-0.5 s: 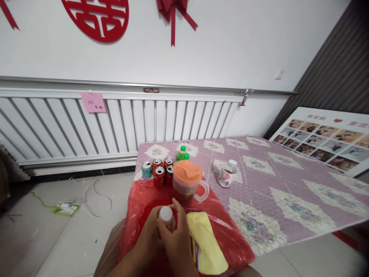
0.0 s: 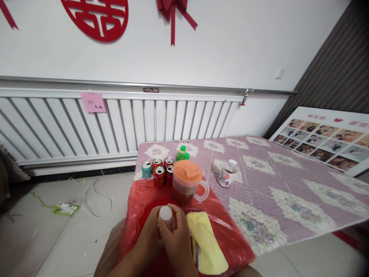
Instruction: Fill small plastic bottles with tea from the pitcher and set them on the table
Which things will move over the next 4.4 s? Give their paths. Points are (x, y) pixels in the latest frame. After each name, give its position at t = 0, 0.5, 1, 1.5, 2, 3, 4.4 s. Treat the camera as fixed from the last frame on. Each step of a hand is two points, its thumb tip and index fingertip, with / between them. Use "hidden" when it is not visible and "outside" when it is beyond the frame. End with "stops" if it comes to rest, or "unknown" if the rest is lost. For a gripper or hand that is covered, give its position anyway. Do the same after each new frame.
white bottle cap: (165, 212) (181, 213) (221, 224) (210, 225) (212, 226) (223, 218) (187, 217)
folded yellow cloth: (206, 243) (206, 243) (206, 243) (202, 240) (202, 241) (214, 242) (212, 228)
right hand: (163, 219)/(169, 205) (178, 217)/(181, 203) (217, 223)/(219, 216) (207, 227)/(209, 221) (207, 226)/(211, 223) (215, 218)/(219, 216) (185, 223)/(185, 207)

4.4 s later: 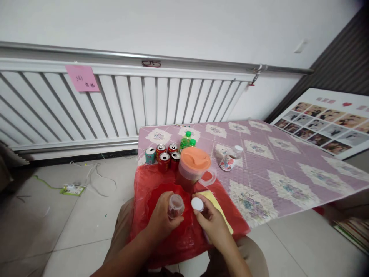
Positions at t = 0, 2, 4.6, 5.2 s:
small clear plastic bottle: (175, 207) (177, 209) (169, 195) (170, 195)
white bottle cap: (197, 204) (145, 179) stops
clear pitcher with orange lid: (193, 168) (193, 168) (212, 195) (206, 197)
left hand: (179, 217)/(172, 194) (184, 215)/(176, 192) (171, 204)/(167, 183) (172, 205)/(167, 183)
right hand: (195, 208)/(194, 193) (149, 165)/(151, 160) (237, 188)/(244, 200) (224, 187)/(232, 195)

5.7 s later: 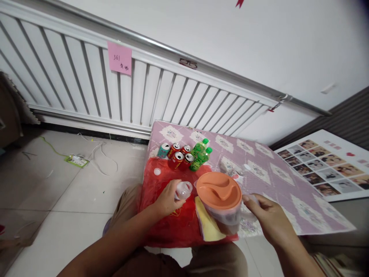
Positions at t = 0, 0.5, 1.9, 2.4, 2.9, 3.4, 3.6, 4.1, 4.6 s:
right hand: (241, 196)/(244, 204) (237, 194)/(241, 203) (236, 190)/(241, 201) (236, 190)/(242, 201) (235, 188)/(242, 201) (235, 187)/(244, 201) (234, 187)/(240, 199) (236, 188)/(244, 201) (239, 188)/(244, 200)

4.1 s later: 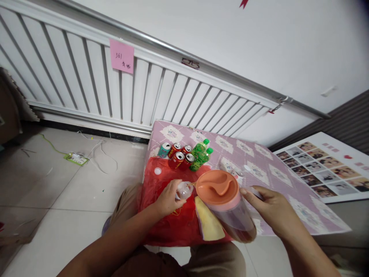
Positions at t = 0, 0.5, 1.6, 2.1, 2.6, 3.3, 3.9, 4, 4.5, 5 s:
right hand: (238, 189)/(246, 202) (241, 189)/(246, 201) (240, 190)/(250, 205) (240, 190)/(250, 206) (240, 191)/(249, 204) (239, 190)/(252, 205) (239, 189)/(251, 204) (239, 190)/(253, 204) (239, 189)/(249, 202) (241, 189)/(250, 202)

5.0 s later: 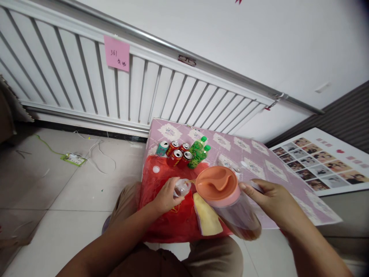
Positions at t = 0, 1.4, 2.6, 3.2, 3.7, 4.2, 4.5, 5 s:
right hand: (237, 184)/(246, 196) (238, 185)/(248, 196) (237, 187)/(252, 197) (238, 184)/(251, 197) (239, 184)/(252, 198) (237, 183)/(255, 198) (236, 183)/(249, 197) (235, 182)/(249, 197)

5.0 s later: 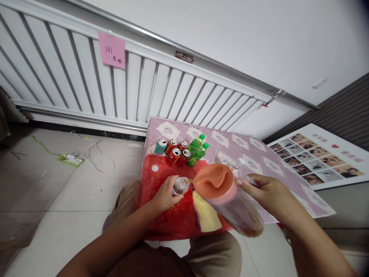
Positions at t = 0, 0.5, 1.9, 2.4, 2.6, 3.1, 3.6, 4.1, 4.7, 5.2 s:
white bottle cap: (155, 168) (155, 168) (155, 168) (155, 168) (155, 168) (155, 168) (155, 168) (155, 167) (154, 167) (174, 210)
clear pitcher with orange lid: (228, 199) (226, 199) (225, 187) (214, 169) (208, 167) (204, 167) stops
left hand: (181, 196)/(179, 177) (181, 196)/(179, 177) (180, 195)/(179, 178) (180, 195)/(179, 178) (180, 196)/(179, 178) (181, 195)/(180, 177) (181, 200)/(175, 173) (156, 169)/(159, 161) (157, 170)/(158, 166) (183, 217)/(178, 209)
right hand: (233, 179)/(247, 194) (230, 178)/(243, 192) (249, 179)/(250, 192) (235, 172)/(230, 180) (225, 172)/(222, 178) (219, 172)/(214, 177) (220, 194)/(219, 192) (209, 215)/(204, 212) (193, 222)/(189, 220) (176, 220)/(175, 206)

